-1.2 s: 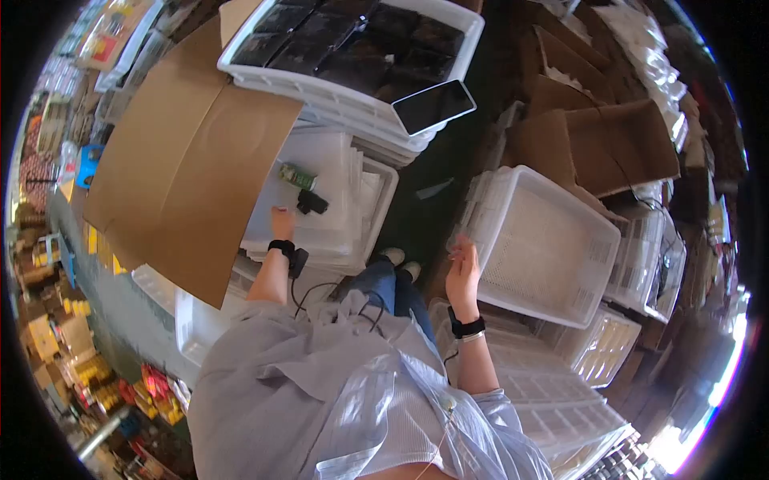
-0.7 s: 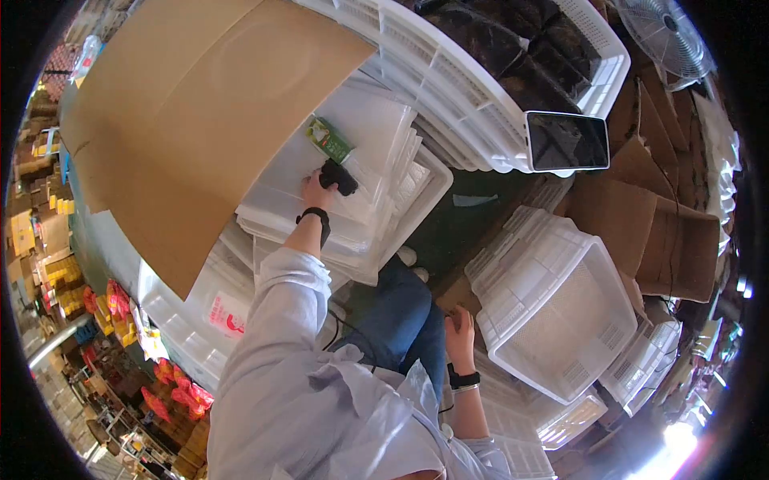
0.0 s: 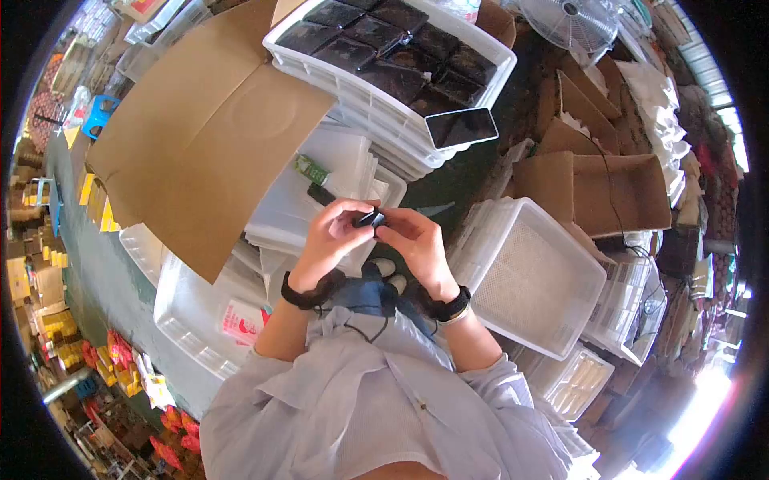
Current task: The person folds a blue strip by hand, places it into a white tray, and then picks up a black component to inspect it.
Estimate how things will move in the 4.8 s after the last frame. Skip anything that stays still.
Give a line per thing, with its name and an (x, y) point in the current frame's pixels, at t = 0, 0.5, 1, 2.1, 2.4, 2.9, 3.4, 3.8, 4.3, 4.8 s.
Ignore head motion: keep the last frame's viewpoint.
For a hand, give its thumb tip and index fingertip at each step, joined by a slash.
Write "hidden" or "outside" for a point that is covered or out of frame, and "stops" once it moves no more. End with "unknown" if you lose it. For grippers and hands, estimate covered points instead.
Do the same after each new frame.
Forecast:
small black plastic cap: (364, 220) (423, 257) (444, 267) (431, 237) (432, 239) (446, 257) (453, 248) (437, 253) (439, 264) (464, 271)
small black plastic cap: (377, 218) (436, 257) (464, 268) (429, 305) (426, 311) (412, 314) (420, 327) (406, 322) (406, 330) (411, 339)
left hand: (371, 231)/(370, 207) (420, 264)/(431, 238) (437, 267)/(451, 232) (415, 227)/(428, 191) (416, 232)/(430, 192) (438, 256)/(441, 202) (437, 247)/(444, 182) (427, 247)/(431, 195) (432, 259)/(440, 212) (471, 279)/(469, 223)
right hand: (381, 232)/(381, 208) (442, 266)/(447, 241) (476, 271)/(478, 254) (427, 322)/(427, 280) (427, 328)/(426, 298) (408, 333)/(422, 306) (383, 356)/(418, 297) (374, 360)/(393, 295) (414, 335)/(396, 294) (417, 321)/(372, 323)

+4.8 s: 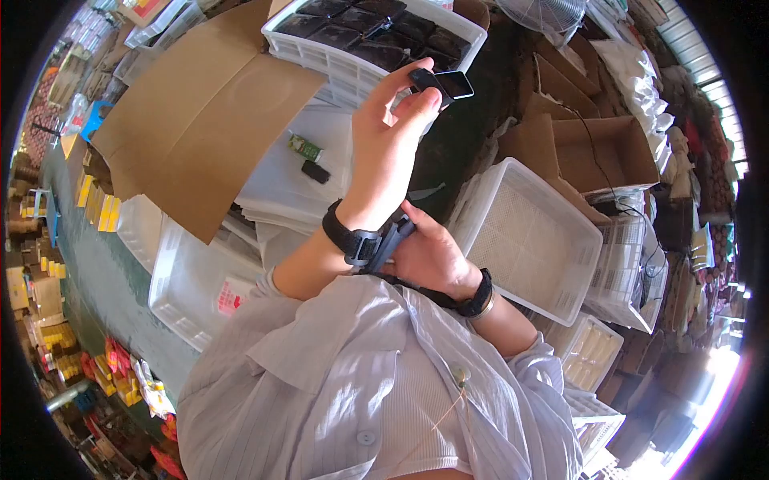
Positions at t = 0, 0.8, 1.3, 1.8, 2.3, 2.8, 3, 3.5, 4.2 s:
small black plastic cap: (430, 86) (433, 88) (428, 72) (463, 88) (423, 75) (425, 68) (429, 64) (478, 190) (512, 221)
left hand: (439, 99)/(430, 65) (435, 96)/(432, 69) (432, 81)/(429, 55) (472, 103)/(458, 54) (413, 76)/(418, 52) (410, 65)/(416, 44) (415, 59)/(418, 36) (462, 204)/(483, 180) (497, 231)/(520, 213)
right hand: (407, 200)/(362, 212) (419, 190)/(401, 211) (409, 190)/(357, 209) (411, 199)/(359, 204) (403, 196)/(367, 206) (398, 198)/(352, 225) (406, 195)/(355, 213) (615, 152)/(581, 110) (597, 145)/(578, 124)

